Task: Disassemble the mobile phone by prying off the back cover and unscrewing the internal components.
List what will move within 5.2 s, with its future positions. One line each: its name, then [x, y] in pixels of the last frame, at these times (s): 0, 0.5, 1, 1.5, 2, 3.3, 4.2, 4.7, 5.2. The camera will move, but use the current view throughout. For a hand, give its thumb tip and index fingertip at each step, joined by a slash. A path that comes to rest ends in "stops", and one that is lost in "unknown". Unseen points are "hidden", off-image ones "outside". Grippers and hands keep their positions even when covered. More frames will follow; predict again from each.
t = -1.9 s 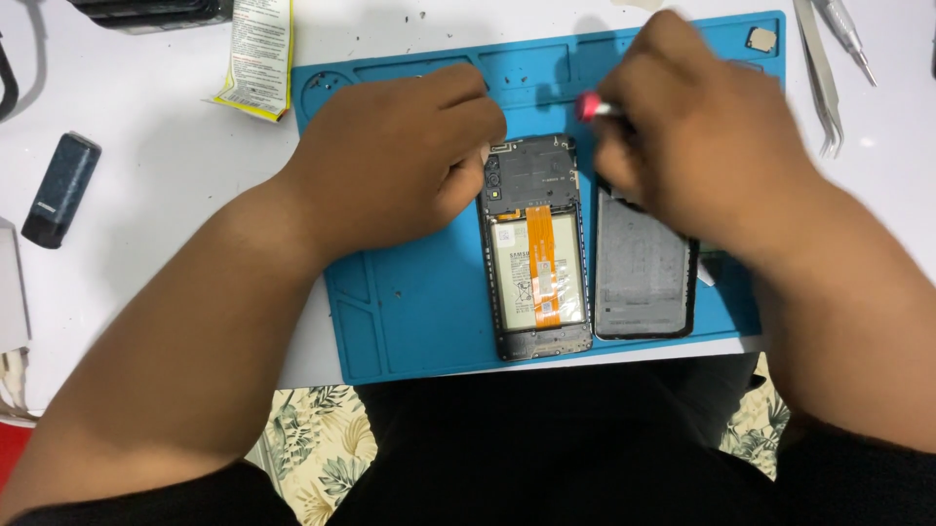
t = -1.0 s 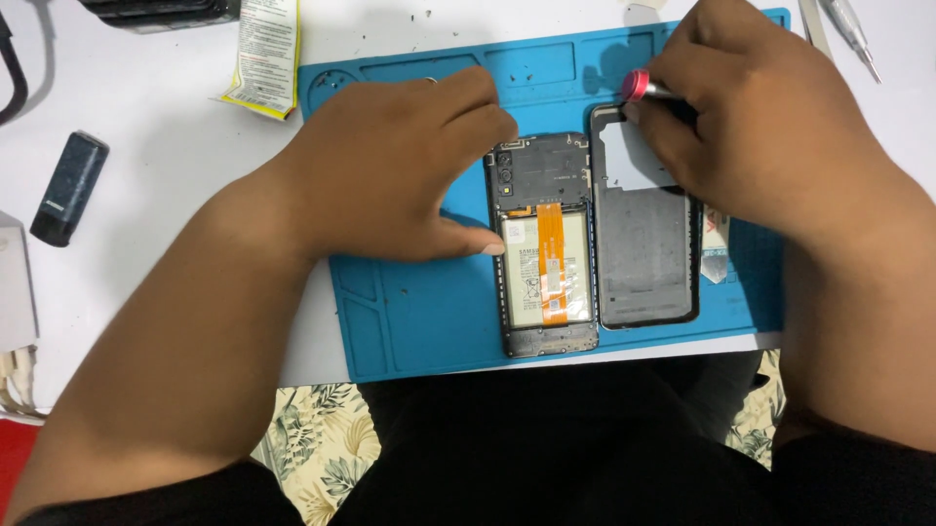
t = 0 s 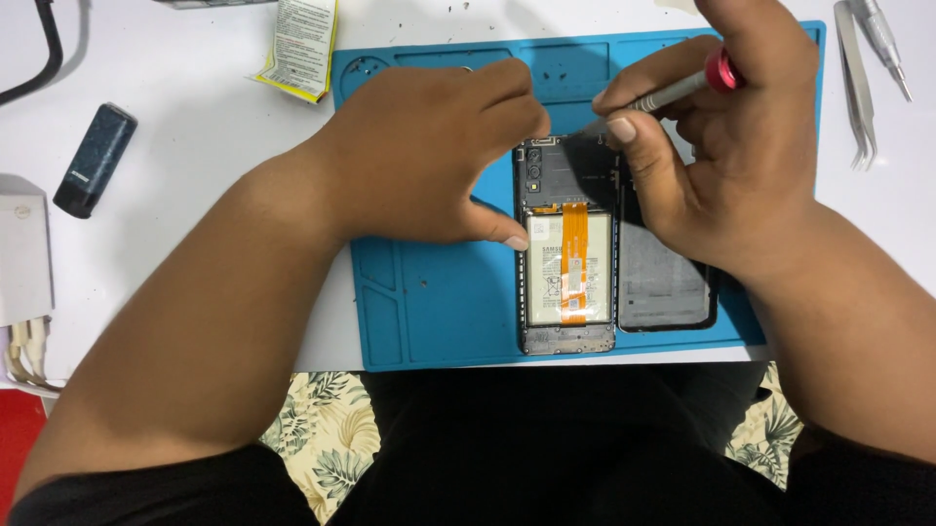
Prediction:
precision screwdriver with red cap: [655, 101] [620, 114] [598, 115] [602, 126] [635, 99] [587, 151] [565, 160] [604, 148] [570, 168]
right hand: [616, 112]/outside [567, 128]/[608, 51] [587, 131]/[572, 52] [557, 148]/[589, 76] [624, 116]/[637, 9] [585, 152]/[560, 131] [582, 140]/[582, 124] [609, 143]/[600, 123] [585, 148]/[586, 133]

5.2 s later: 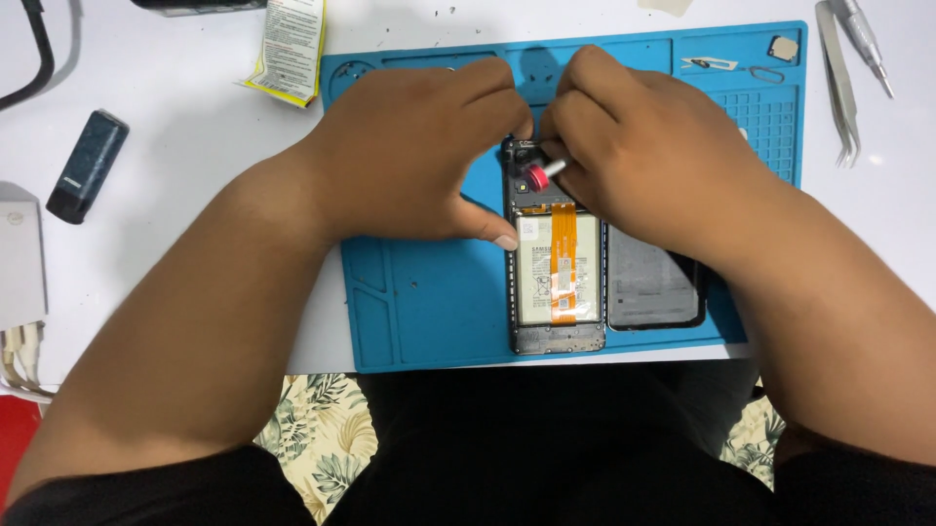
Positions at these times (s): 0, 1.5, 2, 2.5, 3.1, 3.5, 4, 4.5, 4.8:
precision screwdriver with red cap: [557, 167] [681, 93] [675, 100] [681, 100] [669, 113] [655, 142] [620, 180] [722, 114] [690, 119]
opened phone body with battery and orange ribbon cable: [556, 245] [568, 241] [555, 245] [498, 227] [500, 213] [526, 241] [526, 224] [514, 232] [503, 222]
left hand: [508, 245]/[515, 138] [515, 305]/[612, 180] [515, 307]/[609, 186] [474, 276]/[469, 168] [529, 259]/[494, 127] [526, 292]/[537, 117] [491, 334]/[571, 207] [482, 321]/[550, 221] [509, 302]/[528, 180]
right hand: [572, 147]/[572, 132] [670, 107]/[674, 63] [663, 118]/[672, 66] [673, 121]/[674, 64] [658, 134]/[665, 69] [650, 159]/[644, 129] [620, 188]/[580, 158] [692, 112]/[639, 125] [714, 98]/[650, 83]

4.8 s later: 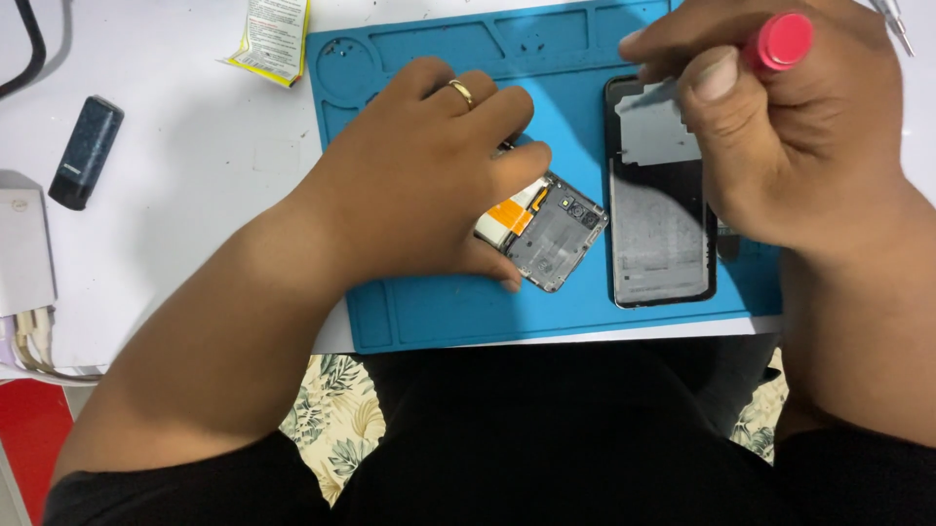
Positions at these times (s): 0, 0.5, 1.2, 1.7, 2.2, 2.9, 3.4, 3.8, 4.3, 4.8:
precision screwdriver with red cap: [680, 86] [691, 71] [658, 100] [631, 132] [610, 133] [612, 131] [613, 130] [617, 156] [629, 144] [641, 133]
opened phone body with battery and orange ribbon cable: [494, 205] [481, 217] [473, 203] stops
left hand: [503, 287]/[518, 160] [498, 282]/[503, 173] [506, 267]/[498, 167] [507, 275]/[496, 170] [507, 274]/[493, 172] [504, 274]/[495, 169] [508, 277]/[494, 172] [503, 278]/[481, 174] stops
right hand: [702, 60]/[638, 49] [642, 88]/outside [613, 114]/[670, 18] [575, 161]/[614, 93] [591, 145]/[575, 92] [589, 157]/[548, 121] [617, 154]/[577, 81] [601, 202]/[589, 112] [590, 160]/[582, 144] [630, 160]/[625, 49]

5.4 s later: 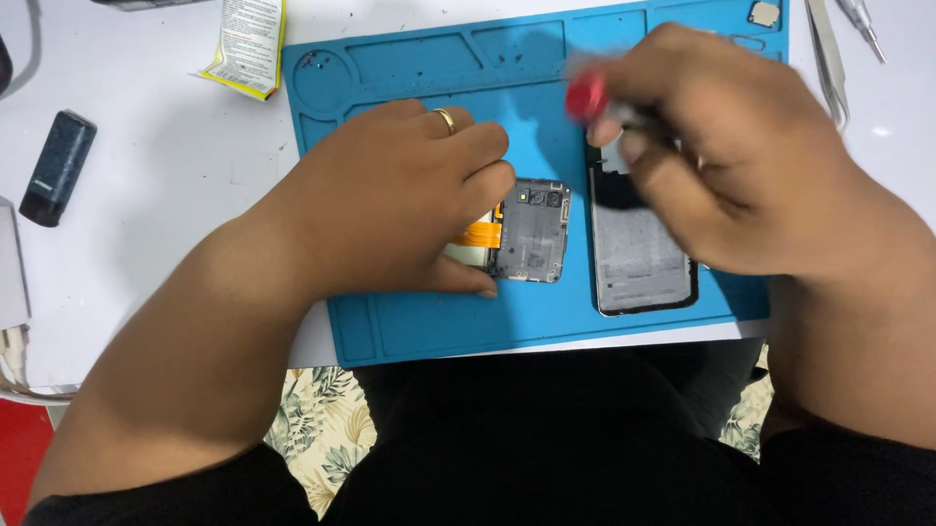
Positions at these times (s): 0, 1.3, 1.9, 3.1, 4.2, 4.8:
precision screwdriver with red cap: [623, 113] [575, 172] [619, 163] [563, 185] stops
right hand: [628, 127]/[584, 89] [586, 187]/[610, 172] [603, 197]/[607, 169] [579, 199]/[596, 175] [578, 206]/[595, 180] [583, 196]/[601, 180]

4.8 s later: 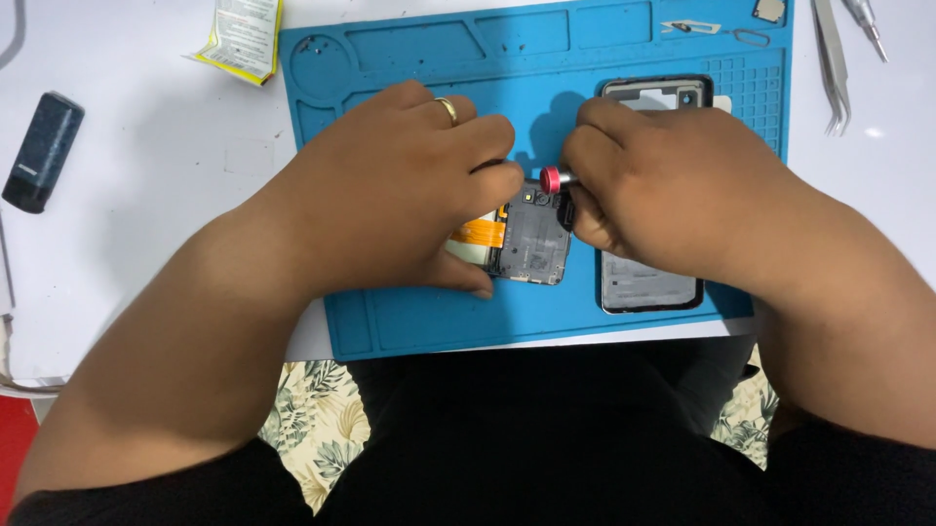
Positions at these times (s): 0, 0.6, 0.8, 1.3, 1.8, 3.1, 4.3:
precision screwdriver with red cap: [569, 178] [593, 183] [577, 196] [551, 197] [547, 198] [690, 102] hidden
right hand: [585, 191]/[603, 175] [600, 206]/[576, 173] [607, 204]/[582, 173] [566, 206]/[563, 182] [558, 165]/[563, 195] [642, 118]/[647, 101] [517, 198]/[500, 184]

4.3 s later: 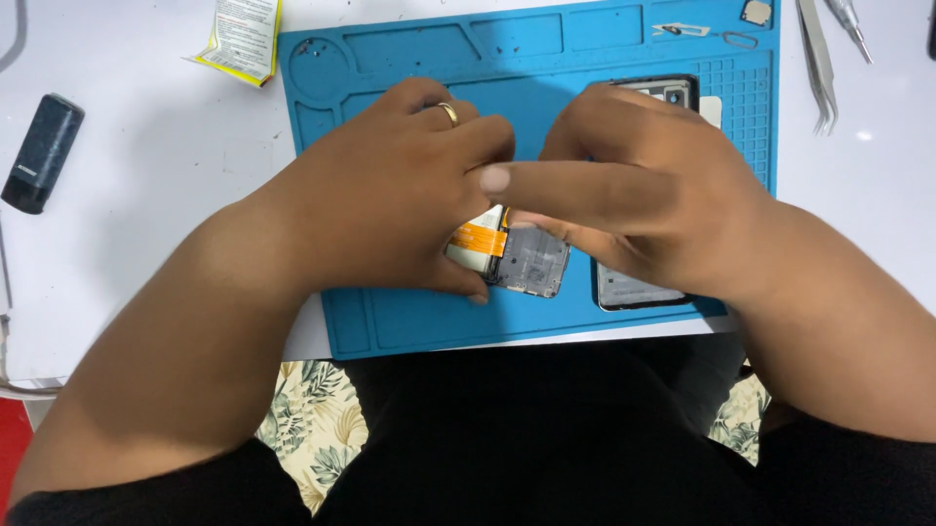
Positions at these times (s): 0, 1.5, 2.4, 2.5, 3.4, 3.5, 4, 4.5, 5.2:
precision screwdriver with red cap: hidden hidden [578, 160] [585, 154] [647, 73] [658, 69] [598, 159] [697, 99] [587, 155]
opened phone body with battery and orange ribbon cable: [464, 232] [467, 224] [466, 229] [466, 229] [466, 230] [466, 230] [466, 230] [466, 230] [473, 194]
left hand: [475, 295]/[483, 189] [489, 283]/[500, 185] [517, 203]/[505, 179] [517, 200]/[507, 179] [521, 157]/[504, 181] [534, 159]/[516, 171] [541, 161]/[521, 172] [536, 273]/[556, 187] [512, 250]/[490, 144]
right hand: [517, 197]/[500, 182] [545, 218]/[518, 214] [575, 167]/[561, 92] [578, 173]/[575, 76] [622, 94]/outside [655, 74]/[654, 7] [537, 184]/[573, 144] [672, 120]/[691, 99] [570, 278]/[570, 116]

